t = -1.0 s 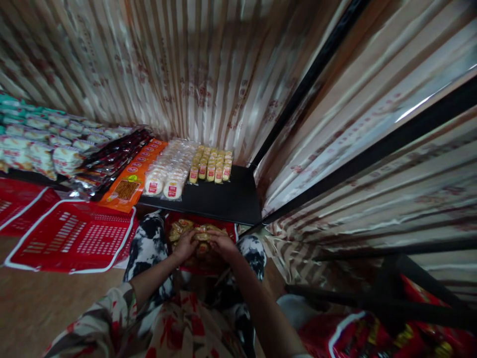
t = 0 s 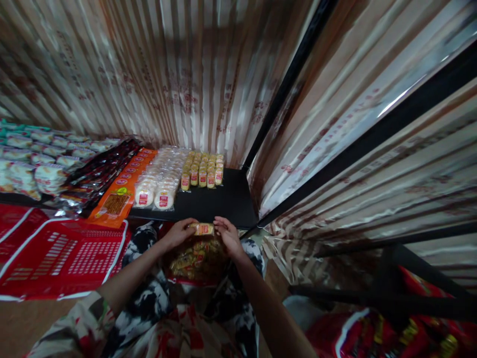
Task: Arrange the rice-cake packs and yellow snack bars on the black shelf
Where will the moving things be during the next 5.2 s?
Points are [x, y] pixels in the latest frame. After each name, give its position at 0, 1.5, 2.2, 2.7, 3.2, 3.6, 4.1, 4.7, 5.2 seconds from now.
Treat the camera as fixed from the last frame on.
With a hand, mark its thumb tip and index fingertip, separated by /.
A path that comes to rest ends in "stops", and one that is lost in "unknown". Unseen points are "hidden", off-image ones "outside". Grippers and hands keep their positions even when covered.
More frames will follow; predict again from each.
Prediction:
yellow snack bar with red label: [203, 230] [221, 181] stops
left hand: [195, 230]/[199, 227] [213, 195]/[217, 185] [210, 197]/[216, 187] [209, 200]/[216, 196] [207, 237]/[214, 242] [211, 254]/[215, 254] [208, 251]/[212, 250] [193, 245]/[196, 237] [194, 239]/[199, 226]
right hand: [216, 224]/[214, 220] [221, 185]/[224, 181] [222, 185]/[222, 182] [223, 189]/[226, 185] [216, 231]/[213, 229] [219, 240]/[217, 240] [215, 240]/[216, 240] [206, 244]/[201, 245] [208, 238]/[206, 234]

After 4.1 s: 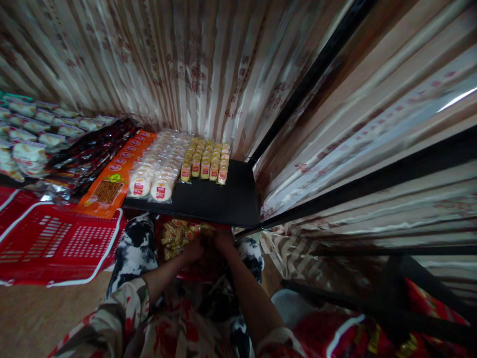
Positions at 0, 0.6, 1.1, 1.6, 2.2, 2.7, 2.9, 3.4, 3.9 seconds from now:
yellow snack bar with red label: hidden [201, 241] [204, 237] [204, 237] [207, 216] [203, 189] [199, 179] [197, 174] [196, 175]
left hand: [205, 246]/[210, 246] [190, 241]/[194, 232] [192, 237]/[198, 223] [198, 231]/[199, 226] [202, 226]/[200, 217] [194, 206]/[198, 195] [196, 199]/[200, 187] [194, 195]/[199, 183] [194, 192]/[200, 184]
right hand: [214, 235]/[214, 234] [204, 242]/[199, 242] [207, 237]/[205, 232] [208, 238]/[205, 234] [213, 220]/[212, 215] [206, 193]/[206, 187] [203, 183]/[204, 176] [201, 182]/[200, 176] [202, 186]/[197, 176]

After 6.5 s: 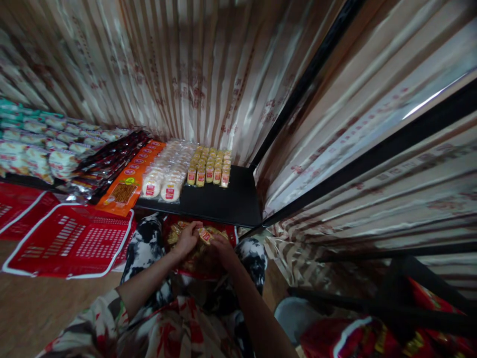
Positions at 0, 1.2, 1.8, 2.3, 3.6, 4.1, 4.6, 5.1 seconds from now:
yellow snack bar with red label: [204, 235] [212, 186] [210, 180] stops
left hand: [197, 231]/[203, 224] [205, 197]/[210, 187] [205, 194]/[211, 185] [206, 195]/[212, 187] [193, 252]/[197, 245] [191, 247]/[197, 239] [193, 238]/[195, 228] [198, 236]/[201, 229]
right hand: [210, 238]/[208, 238] [214, 191]/[214, 189] [212, 186]/[215, 181] [214, 187]/[211, 182] [199, 237]/[196, 236] [205, 241]/[204, 241] [209, 243]/[205, 242] [214, 233]/[212, 229]

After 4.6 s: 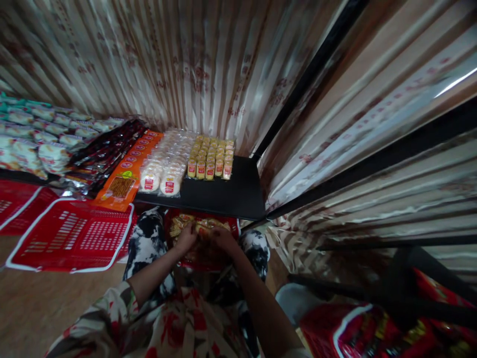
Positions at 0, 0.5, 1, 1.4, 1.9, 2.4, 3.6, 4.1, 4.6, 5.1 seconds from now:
yellow snack bar with red label: [203, 231] [207, 228] [216, 207] [223, 187] [220, 174] stops
left hand: [195, 232]/[197, 222] [200, 231]/[203, 223] [212, 214]/[211, 211] [214, 199]/[217, 191] [215, 193]/[221, 181] [217, 192]/[222, 182] [217, 238]/[220, 236] unknown
right hand: [211, 236]/[208, 236] [217, 228]/[215, 223] [218, 211]/[218, 206] [227, 190]/[226, 185] [223, 177]/[226, 173] [225, 182]/[222, 177] [225, 232]/[223, 231] [221, 225]/[221, 226] [221, 224]/[222, 221] [212, 229]/[211, 228]

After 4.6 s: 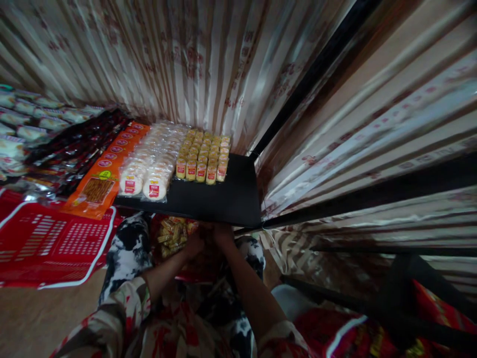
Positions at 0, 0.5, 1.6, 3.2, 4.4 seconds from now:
yellow snack bar with red label: hidden [199, 233] [201, 233] [237, 186] [238, 150]
right hand: [212, 229]/[214, 225] [202, 236]/[202, 235] [209, 237]/[200, 227] [237, 193]/[239, 182] [235, 150]/[240, 150]

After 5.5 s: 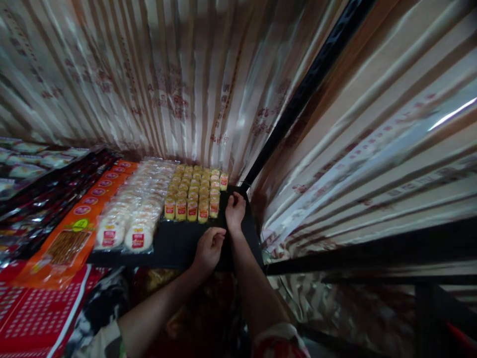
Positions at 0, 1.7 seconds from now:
left hand: [222, 236]/[227, 233] [191, 295]/[196, 295]
right hand: [234, 197]/[234, 194] [213, 305]/[208, 310]

